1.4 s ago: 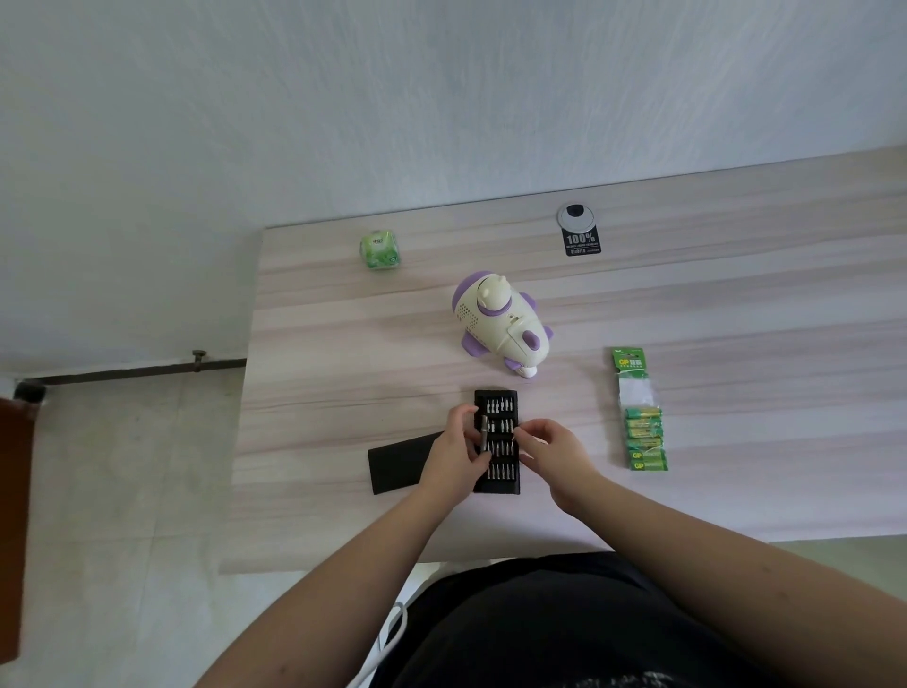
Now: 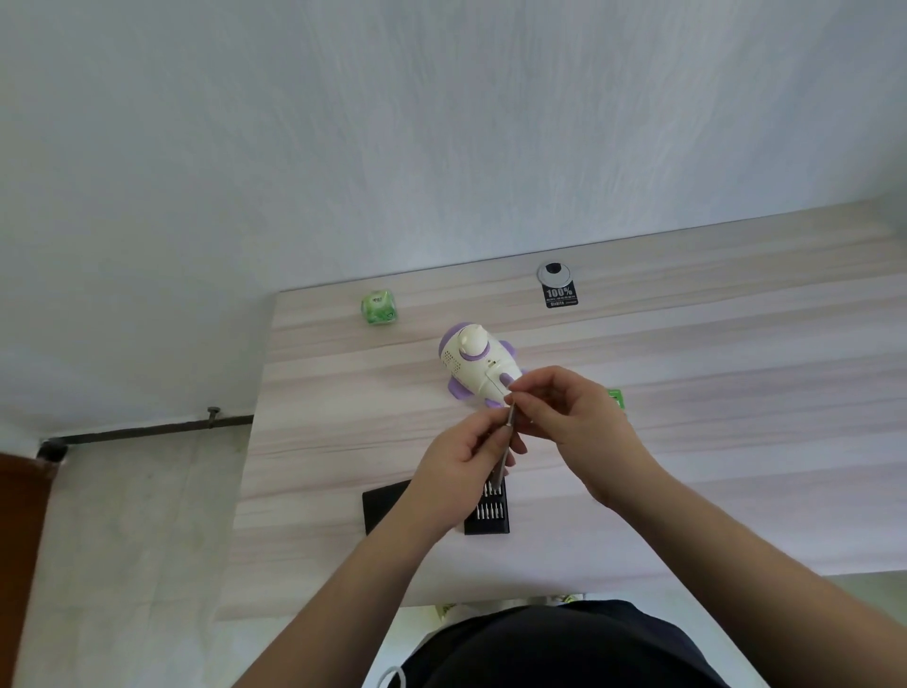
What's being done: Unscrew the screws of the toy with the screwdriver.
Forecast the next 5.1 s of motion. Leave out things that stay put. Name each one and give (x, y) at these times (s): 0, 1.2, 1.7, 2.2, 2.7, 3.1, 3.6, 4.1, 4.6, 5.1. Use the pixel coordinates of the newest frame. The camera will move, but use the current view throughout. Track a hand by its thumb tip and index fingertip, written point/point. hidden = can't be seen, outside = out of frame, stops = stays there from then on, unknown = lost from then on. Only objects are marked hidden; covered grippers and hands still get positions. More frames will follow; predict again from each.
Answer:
white and purple toy bubble gun: (478, 365) (478, 365) (478, 365) (481, 370) (497, 374) stops
silver screwdriver: (506, 443) (486, 345) (454, 354) (516, 364) (521, 371) (521, 364) (516, 364) (517, 365) (501, 348) (496, 349)
left hand: (505, 428)/(528, 416) (462, 340)/(463, 331) (444, 351)/(445, 341) (474, 386)/(460, 321) (498, 385)/(476, 329) (503, 378)/(480, 326) (503, 380)/(480, 327) (501, 380)/(479, 327) (504, 376)/(476, 335) (502, 379)/(474, 336)
right hand: (517, 400)/(513, 395) (486, 358)/(481, 345) (432, 358)/(433, 343) (508, 362)/(506, 362) (514, 368)/(516, 371) (515, 362)/(519, 366) (508, 363)/(508, 365) (508, 365)/(507, 368) (519, 346)/(516, 349) (486, 331)/(510, 341)

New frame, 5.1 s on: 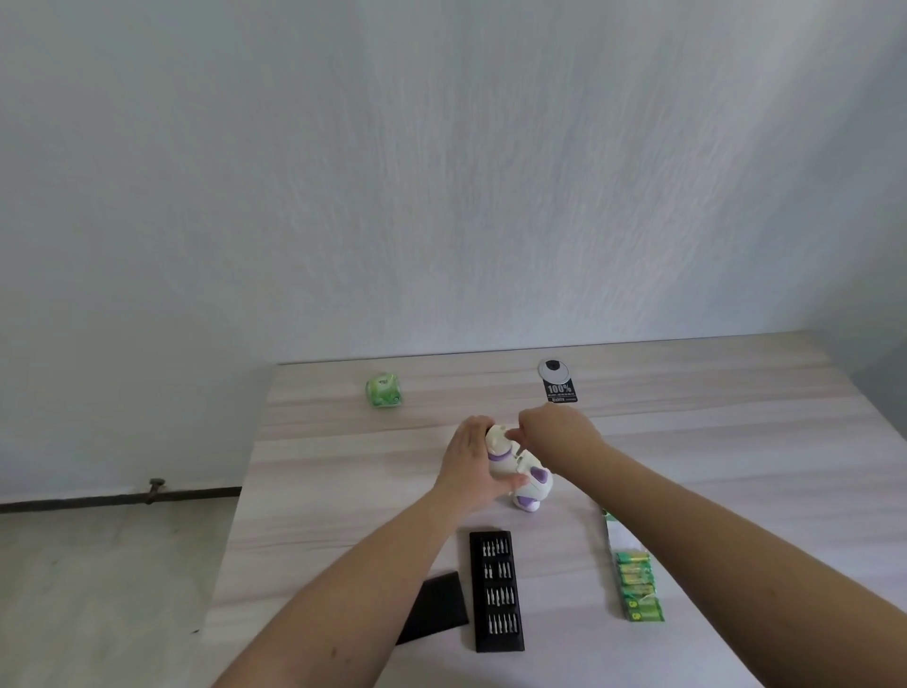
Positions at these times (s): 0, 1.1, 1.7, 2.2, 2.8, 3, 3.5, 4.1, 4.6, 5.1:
right hand: (512, 430)/(535, 441) (529, 445)/(530, 433) (533, 449)/(540, 459) (541, 455)/(533, 448) (515, 434)/(536, 442) (536, 429)/(538, 440) (533, 425)/(534, 434) (530, 422)/(534, 430) (520, 420)/(539, 425) (533, 428)/(525, 429)

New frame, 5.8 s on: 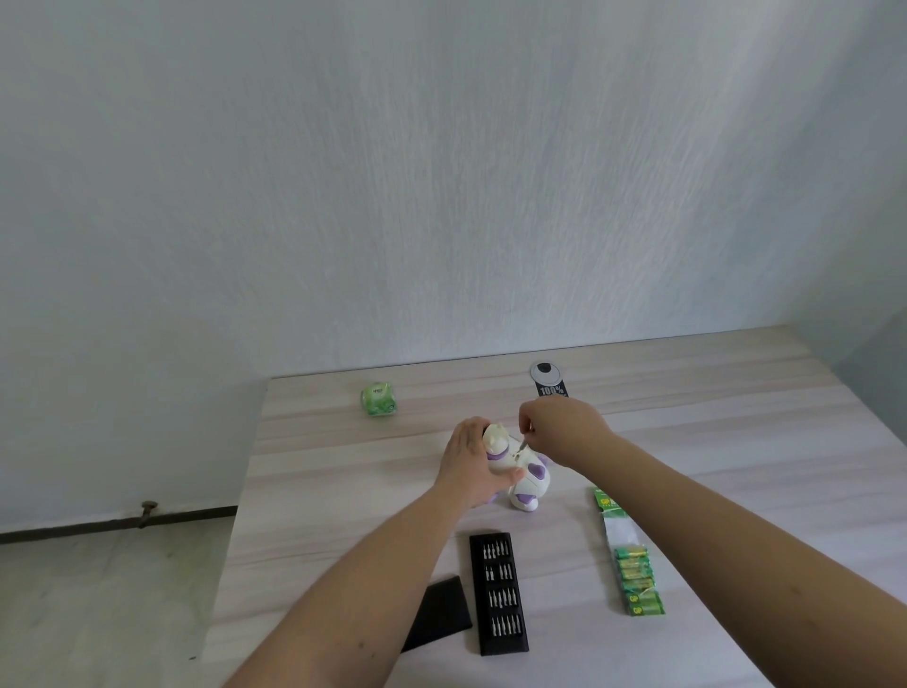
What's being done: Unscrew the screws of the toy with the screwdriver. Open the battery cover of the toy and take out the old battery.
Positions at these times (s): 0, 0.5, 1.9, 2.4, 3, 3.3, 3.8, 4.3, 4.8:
silver screwdriver: (524, 441) (541, 431) (500, 475) (487, 512) (568, 592) (556, 588) (550, 587) (551, 585) (541, 589)
left hand: (524, 474)/(500, 438) (521, 475)/(492, 434) (462, 459)/(477, 457) (463, 478)/(471, 487) (506, 555)/(510, 563) (531, 577)/(523, 581) (537, 562)/(527, 574) (531, 562)/(522, 574) (506, 578)/(489, 555)
right hand: (532, 426)/(525, 428) (546, 427)/(542, 428) (510, 477)/(500, 472) (491, 522)/(486, 511) (563, 580)/(562, 584) (556, 582)/(560, 594) (550, 574)/(561, 584) (558, 578)/(565, 590) (543, 598)/(554, 599)

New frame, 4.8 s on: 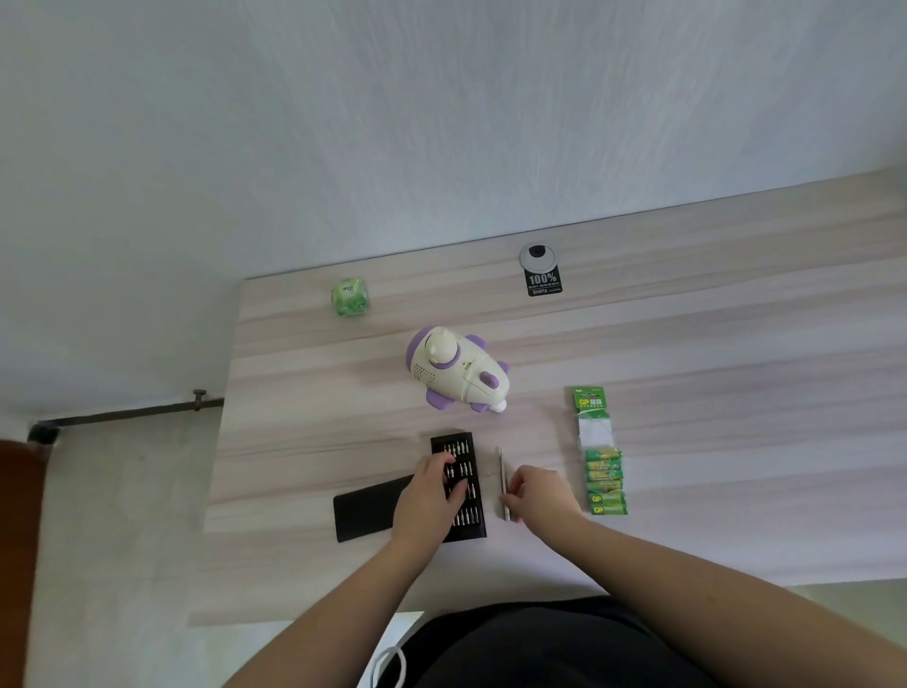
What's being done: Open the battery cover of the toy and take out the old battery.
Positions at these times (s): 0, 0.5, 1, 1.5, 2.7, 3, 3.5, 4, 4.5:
white and purple battery cover: (486, 377) (486, 377) (486, 377) (486, 377) (491, 357) (490, 353) hidden hidden hidden
left hand: (464, 478)/(451, 456) (469, 490)/(449, 457) (467, 476)/(445, 455) (450, 423)/(414, 389) (468, 392)/(454, 331) stops
right hand: (504, 495)/(513, 497) (501, 495)/(509, 500) (566, 453)/(582, 434) (578, 490)/(624, 454) (471, 356)/(486, 342) (472, 350)/(484, 340) (472, 353)/(482, 355) (467, 350)/(479, 356) (491, 368)/(495, 349)

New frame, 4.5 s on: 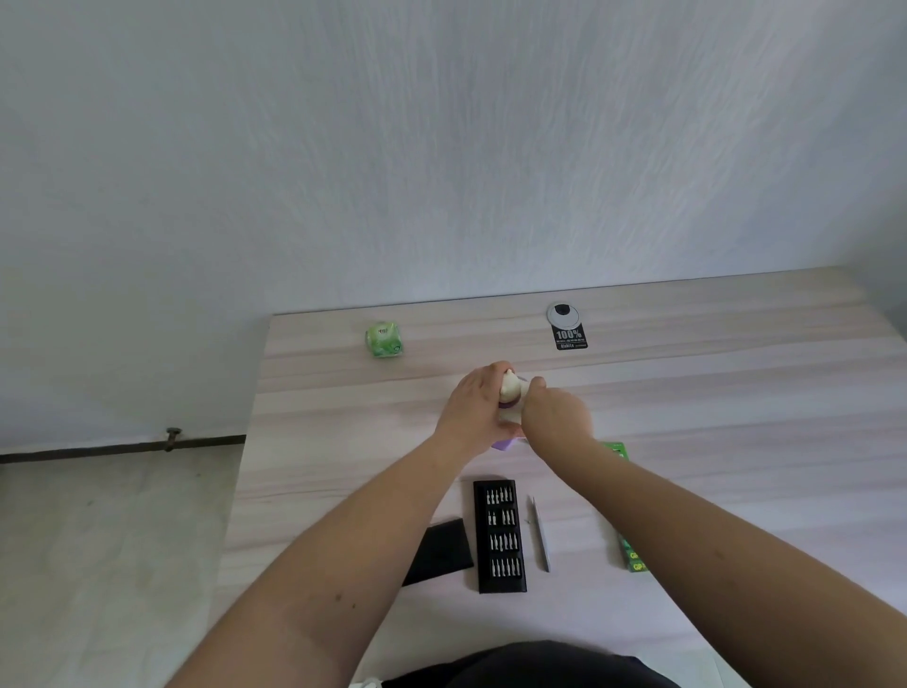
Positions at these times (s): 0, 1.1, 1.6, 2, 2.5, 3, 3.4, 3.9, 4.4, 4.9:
white and purple battery cover: hidden (544, 411) (548, 408) (551, 406) (556, 402) (598, 428) (660, 485) (680, 484) (683, 486) (684, 490)
right hand: (546, 413)/(547, 395) (530, 396)/(539, 397) (529, 407)/(517, 399) (541, 413)/(541, 391) (549, 401)/(553, 388) (597, 420)/(579, 417) (669, 465)/(650, 470) (673, 484)/(673, 474) (674, 495)/(676, 479) (710, 465)/(698, 459)

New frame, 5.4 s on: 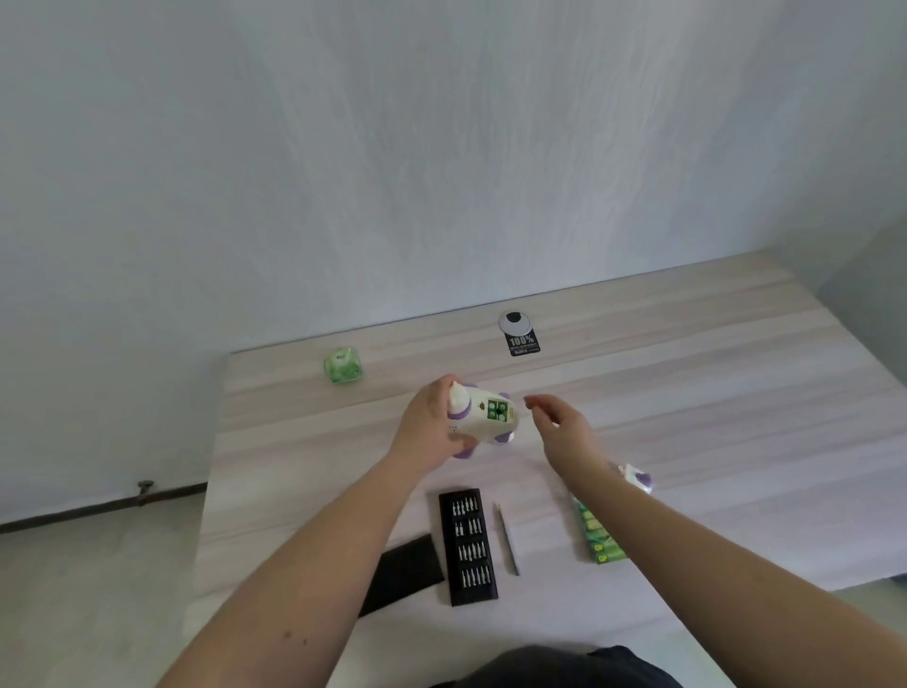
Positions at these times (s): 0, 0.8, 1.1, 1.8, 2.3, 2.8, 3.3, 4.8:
white and purple toy bubble gun: (480, 414) (465, 420) (464, 387) (465, 355) (480, 362) (501, 371) (528, 379) (475, 362)
green and black old batteries: (497, 410) (501, 417) (508, 386) hidden hidden hidden hidden (536, 439)
left hand: (476, 449)/(462, 388) (456, 455)/(435, 387) (434, 408)/(396, 362) (455, 380)/(447, 366) (470, 415)/(465, 394) (476, 414)/(466, 401) (500, 398)/(487, 390) (460, 412)/(463, 421)
right hand: (535, 410)/(524, 401) (509, 408)/(497, 402) (515, 382)/(498, 374) (507, 371)/(490, 358) (521, 370)/(500, 369) (519, 366)/(495, 367) (520, 395)/(499, 384) (531, 384)/(535, 412)

